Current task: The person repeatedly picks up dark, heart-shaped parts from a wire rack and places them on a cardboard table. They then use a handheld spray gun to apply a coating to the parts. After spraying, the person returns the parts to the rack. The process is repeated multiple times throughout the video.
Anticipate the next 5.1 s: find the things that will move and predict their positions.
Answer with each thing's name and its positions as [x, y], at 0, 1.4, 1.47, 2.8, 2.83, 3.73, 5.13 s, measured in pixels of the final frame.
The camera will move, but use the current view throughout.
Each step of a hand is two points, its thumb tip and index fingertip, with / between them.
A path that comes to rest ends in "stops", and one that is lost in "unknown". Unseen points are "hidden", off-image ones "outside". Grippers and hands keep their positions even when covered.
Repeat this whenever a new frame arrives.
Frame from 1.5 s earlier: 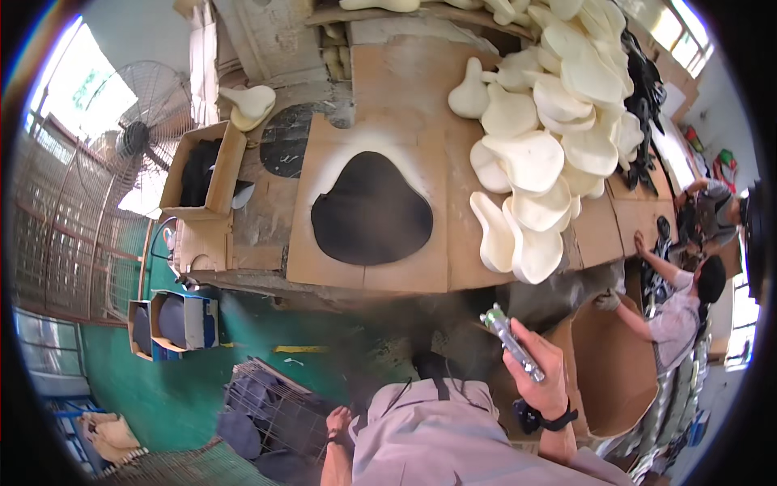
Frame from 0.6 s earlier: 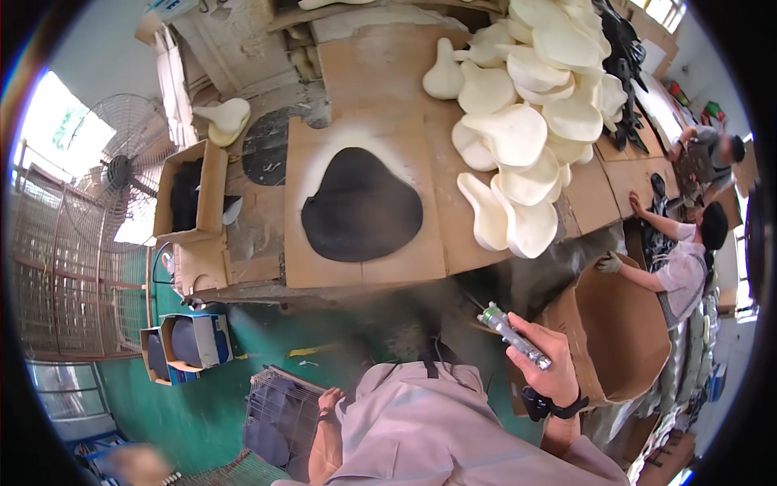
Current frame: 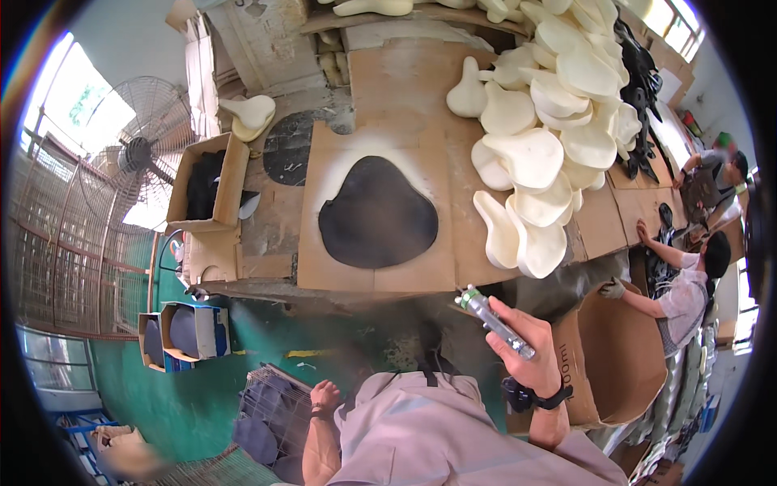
silver spray gun: [494, 322] [507, 326] [507, 330] [519, 366] [518, 368] [506, 353] [407, 428]
black saddle cover: [378, 216] [378, 216] [378, 216] [383, 214] [385, 214] [405, 152] outside
left hand: [328, 381]/[330, 377] [331, 377]/[334, 373] [331, 376]/[334, 372] [341, 255]/[335, 252] [341, 255]/[334, 251] [341, 137]/[336, 137] outside
right hand: [492, 338]/[494, 300] [500, 347]/[506, 305] [504, 349]/[508, 308] [512, 380]/[524, 342] [511, 382]/[522, 344] [505, 366]/[512, 333] [418, 436]/[396, 424]

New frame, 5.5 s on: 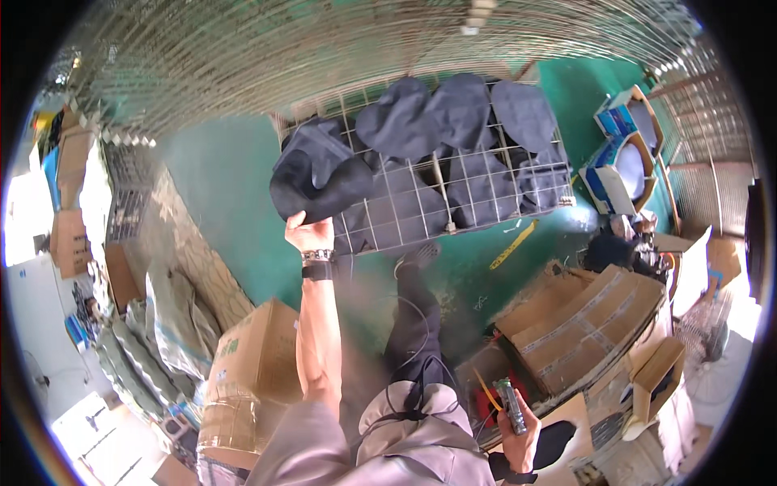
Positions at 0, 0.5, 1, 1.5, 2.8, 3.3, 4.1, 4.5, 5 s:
silver spray gun: [510, 406] [482, 375] [487, 388] [501, 459] outside outside outside outside outside
black saddle cover: [322, 188] [330, 211] [368, 258] stops
left hand: [300, 213]/[303, 195] [323, 259]/[318, 260] [328, 262]/[325, 262] [420, 278]/[420, 272] [513, 293]/[513, 288] [530, 310]/[526, 313] [532, 303]/[525, 305] [529, 304]/[522, 306] [522, 307]/[520, 307]
right hand: [501, 414]/[514, 392] [475, 381]/[485, 367] [480, 393]/[489, 378] [491, 461]/[515, 452] outside outside outside outside outside

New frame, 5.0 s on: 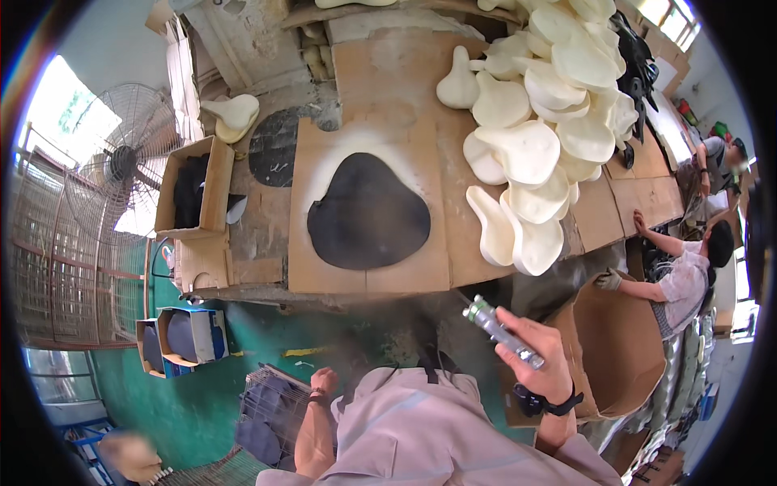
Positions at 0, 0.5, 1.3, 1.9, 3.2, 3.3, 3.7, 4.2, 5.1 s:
silver spray gun: [503, 334] [510, 336] [485, 350] [538, 354] [450, 362] [452, 377] [399, 436] [377, 437] [399, 439]
black saddle cover: [368, 215] [368, 215] [368, 215] [371, 215] [264, 391] [285, 425] outside [390, 469] [391, 464]
left hand: [333, 373]/[334, 366] [334, 372]/[335, 366] [326, 311]/[324, 305] [335, 261]/[327, 254] [284, 415]/[272, 398] [306, 440]/[297, 429] outside [419, 464]/[418, 461] [399, 433]/[400, 432]
right hand: [500, 353]/[501, 314] [508, 350]/[509, 311] [491, 361]/[488, 324] [532, 367]/[541, 330] [460, 368]/[437, 353] [458, 384]/[434, 371] [409, 441]/[385, 432] [385, 439]/[368, 436] [407, 445]/[386, 432]

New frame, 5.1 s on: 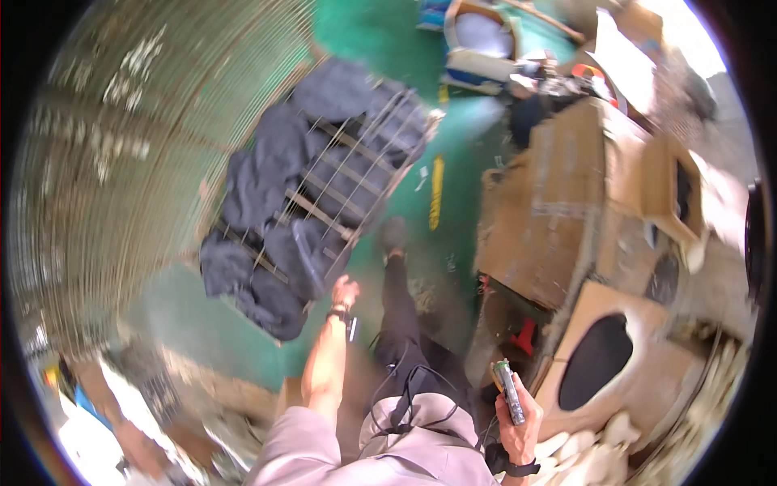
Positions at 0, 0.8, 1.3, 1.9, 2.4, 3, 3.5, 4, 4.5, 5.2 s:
silver spray gun: [509, 392] [566, 474] [570, 463] [562, 477] [590, 457] [578, 470] [580, 471] [570, 477] [573, 459] [576, 461]
black saddle cover: [595, 361] [595, 361] [595, 361] [595, 361] [595, 361] [595, 361] [595, 361] [595, 361] [595, 361] [607, 331]
left hand: [354, 279]/[349, 275] [464, 243]/[466, 237] [454, 241]/[455, 238] [481, 238]/[478, 232] [465, 235]/[464, 237] [470, 233]/[468, 232] [464, 232]/[463, 233] [477, 230]/[476, 237] [567, 266]/[567, 263] [588, 277]/[585, 271]
right hand: [501, 401]/[515, 376] [557, 472]/[578, 471] [559, 467]/[583, 458] [558, 476]/[572, 474] [582, 458]/[601, 454] [570, 471]/[588, 467] [571, 472]/[589, 469] [562, 476]/[579, 472] [566, 462]/[580, 458] [570, 461]/[585, 458]

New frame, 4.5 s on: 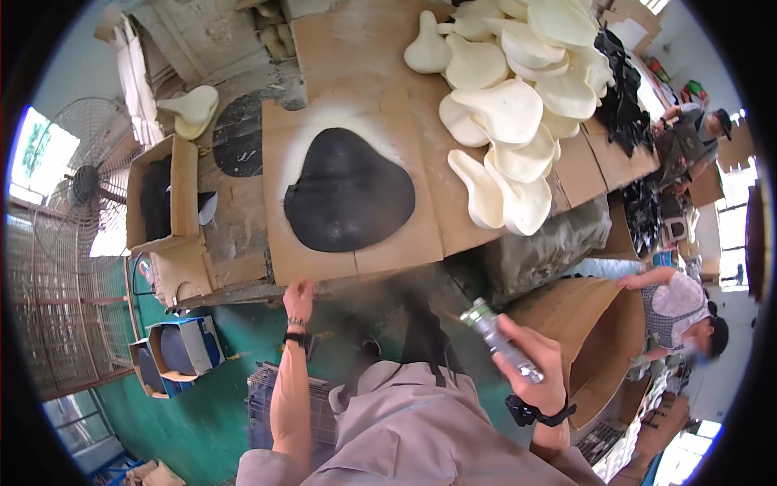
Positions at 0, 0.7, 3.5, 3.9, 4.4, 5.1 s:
silver spray gun: [501, 343] [521, 282] [336, 390] [335, 389] [351, 391] [486, 298]
black saddle cover: [348, 194] [346, 189] [330, 427] [348, 423] [338, 427] hidden
left hand: [308, 283]/[306, 277] [307, 234]/[304, 234] [343, 438]/[341, 445] [362, 445]/[365, 448] [364, 393]/[362, 390] [329, 361]/[328, 356]
right hand: [502, 356]/[505, 319] [520, 296]/[519, 256] [339, 395]/[330, 384] [341, 396]/[330, 382] [359, 396]/[341, 384] [482, 315]/[482, 277]

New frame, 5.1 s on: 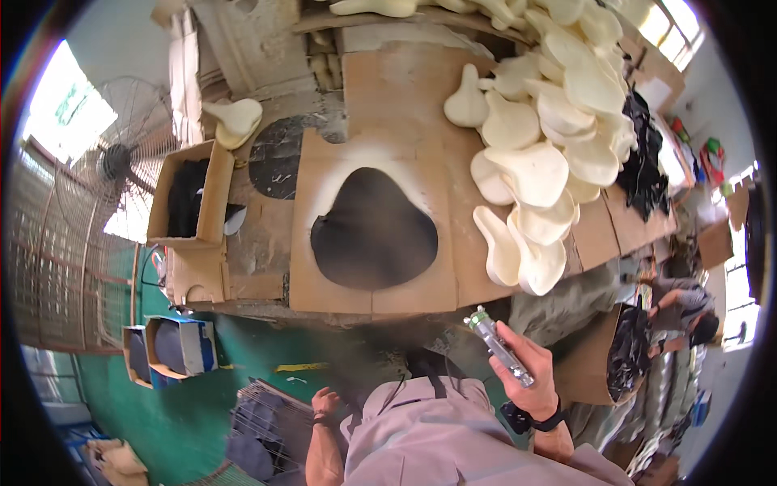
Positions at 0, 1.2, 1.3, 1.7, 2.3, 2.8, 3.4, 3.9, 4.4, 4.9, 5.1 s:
silver spray gun: [499, 347] [490, 391] [474, 385] [490, 332] [505, 353] [504, 355] [519, 357] [485, 378] [485, 371] [488, 333] [496, 330]
black saddle cover: [374, 233] [374, 233] [374, 233] [374, 233] [374, 233] [374, 233] [374, 233] [374, 233] [359, 234] [403, 225] [410, 199]
left hand: [329, 390]/[328, 385] [315, 380]/[316, 375] [315, 378]/[312, 371] [317, 390]/[315, 384] [318, 381]/[314, 375] [322, 386]/[321, 380] [316, 381]/[316, 375] [314, 307]/[313, 304] [302, 267]/[299, 259] [333, 224]/[342, 219] [332, 207]/[337, 190]
right hand: [494, 363]/[498, 328] [491, 402]/[489, 365] [483, 400]/[472, 360] [496, 351]/[493, 302] [515, 377]/[508, 327] [507, 375]/[506, 330] [528, 383]/[519, 330] [495, 401]/[488, 353] [485, 401]/[503, 344] [489, 360]/[498, 309] [497, 354]/[500, 310]

